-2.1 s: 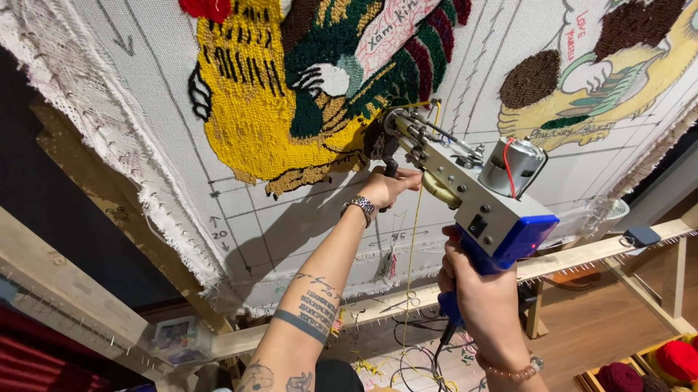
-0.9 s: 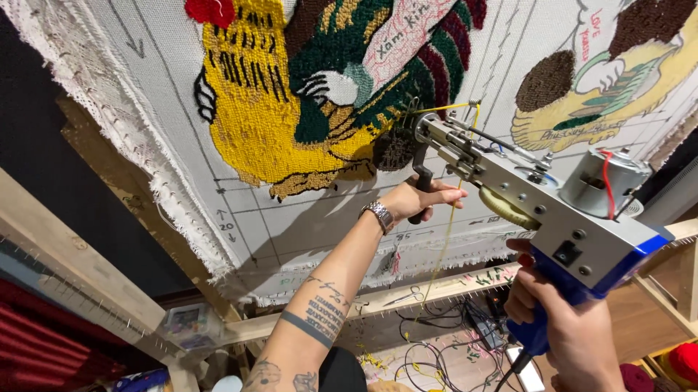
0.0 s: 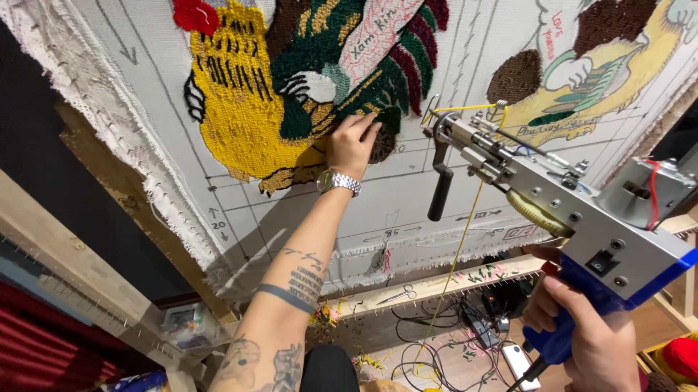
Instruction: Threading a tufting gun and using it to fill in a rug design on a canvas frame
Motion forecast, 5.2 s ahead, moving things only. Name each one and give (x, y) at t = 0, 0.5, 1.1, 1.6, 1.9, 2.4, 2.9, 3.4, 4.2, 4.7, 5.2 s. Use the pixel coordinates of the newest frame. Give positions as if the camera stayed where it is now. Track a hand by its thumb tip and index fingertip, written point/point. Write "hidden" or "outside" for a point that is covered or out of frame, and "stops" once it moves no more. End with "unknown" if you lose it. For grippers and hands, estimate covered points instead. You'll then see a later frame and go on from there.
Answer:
silver and blue tufting gun: (578, 218) (564, 224) (535, 224) (528, 215) (512, 204) (489, 191) (462, 185) (440, 180) (441, 174) (442, 166) (482, 166)
yellow yarn strand: (469, 220) (469, 220) (418, 243) (409, 234) (410, 229) (395, 221) (388, 219) (388, 210) (384, 201) (387, 197) (404, 204)
left hand: (378, 125)/(375, 114) (382, 146)/(385, 147) (443, 209)/(434, 216) (436, 209)/(430, 211) (430, 197)/(423, 198) (423, 188)/(417, 190) (412, 174)/(408, 180) (403, 164)/(402, 167) (399, 159)/(396, 159) (403, 152)/(401, 158) (393, 156)/(399, 163)
right hand: (547, 278)/(551, 289) (540, 286)/(533, 278) (522, 284)/(501, 260) (513, 273)/(500, 262) (506, 257)/(490, 240) (479, 241)/(470, 222) (454, 230)/(452, 212) (454, 226)/(470, 229) (465, 227)/(481, 226) (481, 217)/(498, 215) (484, 201)/(483, 160)

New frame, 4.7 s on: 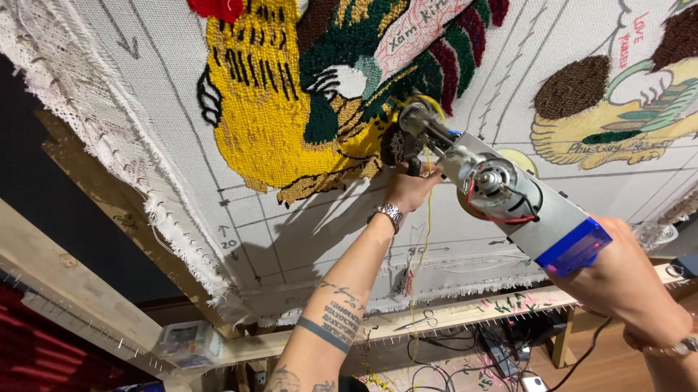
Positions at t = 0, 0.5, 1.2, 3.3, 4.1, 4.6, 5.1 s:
silver and blue tufting gun: (499, 191) (558, 197) outside (598, 373) (600, 375) (614, 371) (620, 380)
yellow yarn strand: (429, 223) (448, 232) (530, 263) (530, 263) (462, 359) (479, 370) (482, 385)
left hand: (448, 170)/(442, 175) (435, 173)/(442, 182) (516, 207)/(490, 208) (458, 320)/(445, 301) (451, 314)/(449, 309) (470, 320)/(460, 309) (467, 324)/(457, 318)
right hand: (554, 260)/(580, 262) (572, 247)/(573, 194) (691, 329)/(696, 318) outside outside outside outside

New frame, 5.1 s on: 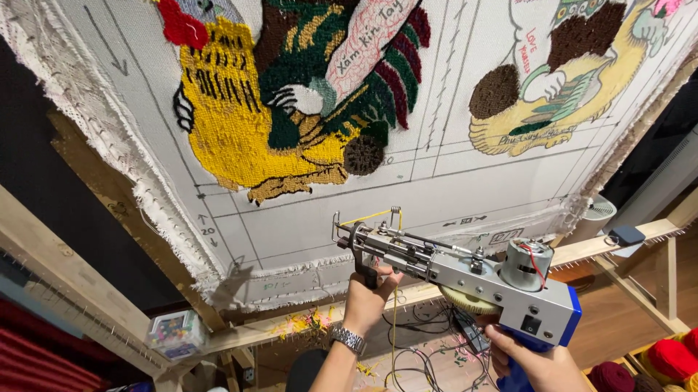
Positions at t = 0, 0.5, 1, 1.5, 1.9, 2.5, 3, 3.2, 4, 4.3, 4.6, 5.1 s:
silver and blue tufting gun: (502, 299) (506, 302) (521, 287) (495, 220) (478, 203) (459, 198) (449, 193) (449, 187) (462, 178) (462, 178) (483, 195) (523, 266)
left hand: (399, 275)/(394, 273) (398, 279)/(396, 282) (406, 248)/(403, 243) (391, 189)/(386, 187) (382, 178)/(377, 177) (368, 169)/(366, 176) (356, 158)/(341, 170) (355, 155)/(341, 170) (359, 150)/(345, 164) (360, 152)/(349, 166) (373, 163)/(358, 184) (402, 216)/(397, 242)
right hand: (491, 331)/(492, 336) (491, 335)/(492, 341) (502, 328)/(500, 324) (455, 255)/(455, 242) (440, 243)/(445, 225) (405, 231)/(410, 223) (385, 223)/(383, 215) (383, 220)/(382, 212) (390, 214)/(390, 204) (392, 213)/(393, 205) (440, 214)/(436, 239) (526, 307)/(494, 297)

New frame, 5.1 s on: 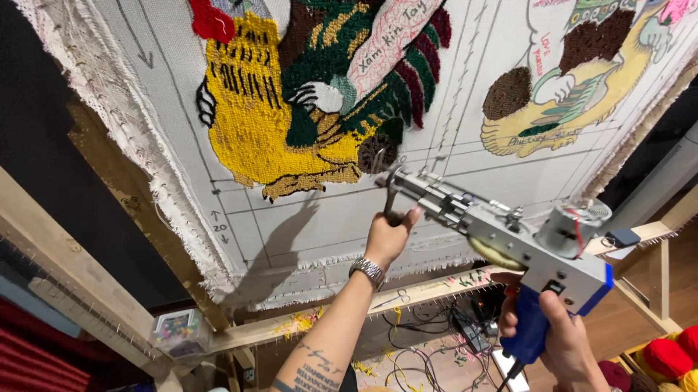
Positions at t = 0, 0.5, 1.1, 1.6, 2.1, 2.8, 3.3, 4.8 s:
silver and blue tufting gun: (531, 259) (442, 332) outside outside outside outside stops
yellow yarn strand: (397, 311) (397, 311) (397, 311) (397, 311) (397, 311) (397, 311) (391, 307) (445, 303)
left hand: (418, 208)/(414, 233) (369, 327)/(366, 324) outside/(384, 387) outside outside (376, 299)/(377, 302) (370, 297)/(371, 300) (304, 270)/(305, 273)
right hand: (544, 294)/(510, 286) (488, 385)/(482, 352) outside outside outside (401, 324)/(401, 314) (389, 315)/(393, 303) (604, 335)/(625, 357)

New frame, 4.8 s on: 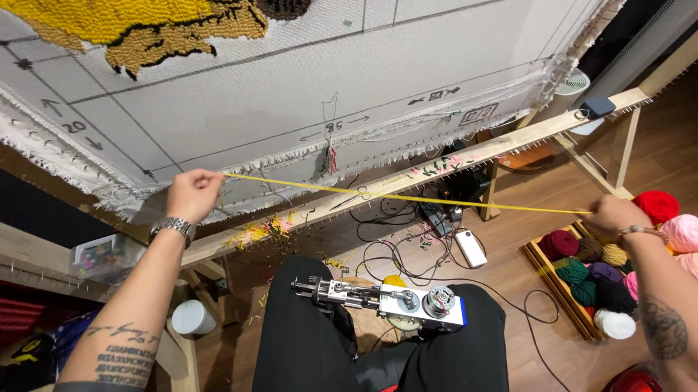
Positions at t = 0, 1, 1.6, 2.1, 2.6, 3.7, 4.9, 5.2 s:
yellow yarn strand: (404, 197) (385, 177) (389, 162) (399, 143) (382, 221) (353, 269) (349, 223) (320, 252)
wire threader with red and white tassel: (332, 147) (332, 147) (332, 147) (337, 142) (323, 158) (333, 266) (264, 292) (272, 303)
left hand: (220, 177)/(223, 181) (390, 159)/(390, 161) (394, 148)/(394, 145) (348, 99)/(334, 95) (326, 126)/(323, 124) (340, 281)/(344, 266) (258, 288)/(262, 280) (265, 308)/(272, 296)
right hand: (572, 211)/(590, 230) (383, 178)/(375, 174) (384, 159)/(383, 136) (411, 148)/(405, 148) (389, 227)/(387, 223) (359, 273)/(357, 273) (334, 244)/(341, 229) (312, 273)/(312, 266)

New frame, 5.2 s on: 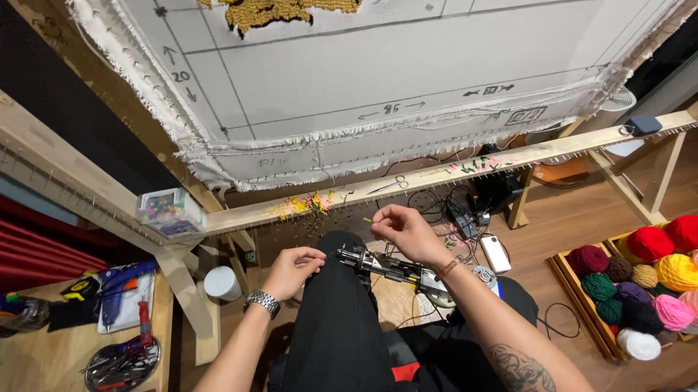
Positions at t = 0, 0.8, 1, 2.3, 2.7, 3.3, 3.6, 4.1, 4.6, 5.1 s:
yellow yarn strand: (370, 221) (344, 248) (343, 249) (363, 246) (360, 240) (361, 243) (360, 241) (346, 239) (341, 245) (338, 254)
wire threader with red and white tassel: (316, 265) (334, 254) (334, 255) (355, 247) (351, 243) (290, 263) (291, 260) hidden hidden hidden
left hand: (318, 262)/(324, 253) (332, 255)/(337, 248) (333, 258)/(337, 248) (358, 246)/(359, 239) (358, 245)/(361, 239) (357, 246)/(363, 238) (358, 247)/(358, 239) (334, 241)/(338, 238) (327, 250)/(331, 245) (330, 259)/(333, 255)
right hand: (372, 229)/(372, 225) (349, 249)/(350, 251) (346, 251)/(351, 252) (365, 246)/(366, 250) (359, 246)/(360, 248) (366, 244)/(361, 238) (365, 240)/(361, 235) (356, 242)/(354, 238) (352, 246)/(347, 242) (346, 252)/(344, 250)

